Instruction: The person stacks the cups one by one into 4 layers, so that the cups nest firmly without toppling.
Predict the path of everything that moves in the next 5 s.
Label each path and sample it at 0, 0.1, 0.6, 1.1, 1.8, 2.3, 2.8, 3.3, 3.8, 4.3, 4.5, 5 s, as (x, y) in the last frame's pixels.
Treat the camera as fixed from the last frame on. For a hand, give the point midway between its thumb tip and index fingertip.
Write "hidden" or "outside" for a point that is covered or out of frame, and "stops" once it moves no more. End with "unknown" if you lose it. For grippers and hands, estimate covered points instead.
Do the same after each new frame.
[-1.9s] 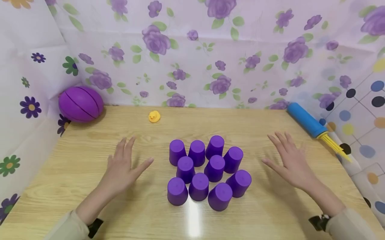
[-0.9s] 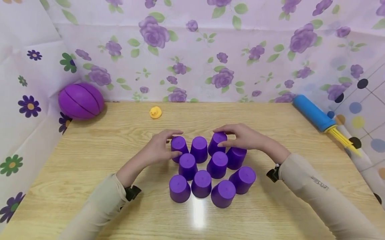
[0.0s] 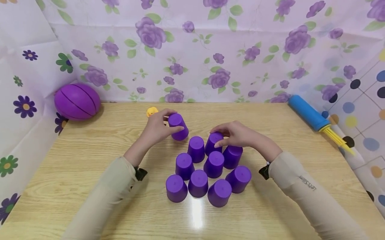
purple plastic cup: (214, 143) (214, 143) (214, 143) (214, 143) (215, 135) (205, 124) (197, 123) stops
purple plastic cup: (196, 149) (196, 149) (196, 149) (196, 149) (196, 149) (197, 154) (196, 154) (196, 154) (198, 148) (201, 137) (204, 133) (221, 120)
left hand: (178, 121) (180, 118) (182, 116) (184, 111) (200, 143) (200, 145) (199, 146) (199, 147) (198, 142) (200, 134) (203, 130) (218, 116)
right hand: (210, 140) (210, 140) (210, 139) (210, 139) (213, 129) (204, 117) (196, 117) (194, 116) (212, 120) (232, 141) (233, 146) (231, 147)

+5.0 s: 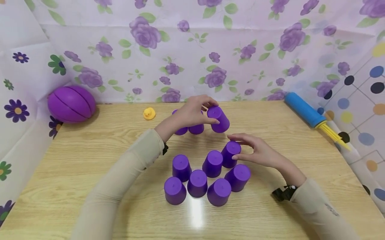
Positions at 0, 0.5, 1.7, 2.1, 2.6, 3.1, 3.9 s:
purple plastic cup: (230, 154) (230, 154) (232, 146) (231, 135) (227, 129) (229, 126) (228, 123)
left hand: (215, 115) (216, 117) (195, 136) (189, 154) (183, 157) (181, 160) (182, 162)
right hand: (228, 146) (228, 149) (230, 140) (229, 128) (225, 123) (226, 119) (225, 117)

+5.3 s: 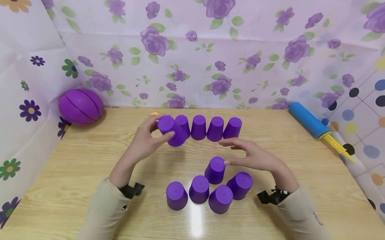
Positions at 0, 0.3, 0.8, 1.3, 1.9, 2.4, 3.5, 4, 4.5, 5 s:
purple plastic cup: (171, 131) (179, 110) (187, 107) stops
purple plastic cup: (215, 170) (215, 170) (215, 170) (214, 171) (215, 171) (214, 169) (226, 143) (231, 126) (232, 119) (231, 115)
purple plastic cup: (176, 195) (176, 195) (176, 195) (176, 195) (176, 195) (176, 195) (176, 195) (179, 195) (180, 187) (182, 187)
left hand: (171, 125) (175, 104) (186, 102) (188, 103) (188, 107) (177, 111) (176, 193) (176, 196) (178, 187) (181, 186)
right hand: (219, 152) (214, 156) (209, 162) (207, 166) (211, 165) (211, 164) (223, 140) (229, 120) (232, 112) (231, 108)

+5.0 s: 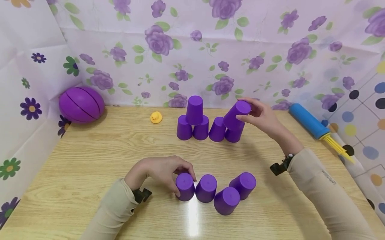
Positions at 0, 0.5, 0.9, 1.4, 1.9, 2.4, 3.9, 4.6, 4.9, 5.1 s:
purple plastic cup: (236, 115) (232, 110) (221, 109) (214, 109) (214, 110) (220, 114) stops
purple plastic cup: (185, 187) (185, 174) (186, 162) (186, 160) (185, 159) (198, 147) (241, 100) (238, 110) (235, 110) (234, 111)
left hand: (185, 186) (188, 171) (190, 159) (190, 155) (189, 153) (198, 142) (244, 94) (241, 104) (239, 105) (238, 107)
right hand: (235, 108) (229, 104) (218, 101) (210, 103) (213, 102) (240, 120) (238, 185) stops

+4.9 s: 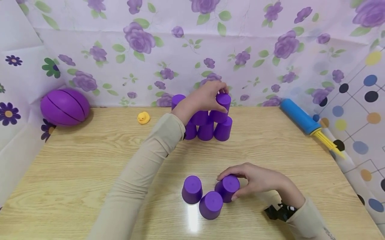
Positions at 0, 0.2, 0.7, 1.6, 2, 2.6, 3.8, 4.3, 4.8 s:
purple plastic cup: (228, 188) (227, 188) (227, 188) (233, 176) (239, 154) (240, 108) (213, 88) stops
left hand: (224, 104) (223, 105) (223, 105) (191, 140) (191, 174) (195, 184) (192, 188) (191, 189) (189, 190)
right hand: (223, 186) (222, 187) (221, 187) (229, 173) (235, 149) (236, 104) (207, 80) (210, 78) (233, 111)

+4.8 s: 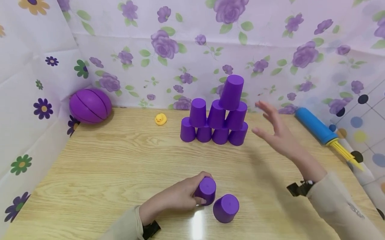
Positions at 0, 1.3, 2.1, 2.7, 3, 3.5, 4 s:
purple plastic cup: (206, 191) (194, 161) (190, 121) (201, 89) (206, 90) stops
left hand: (206, 190) (193, 157) (190, 113) (200, 86) (205, 87) (207, 82) (209, 85)
right hand: (252, 115) (222, 201) (225, 213) stops

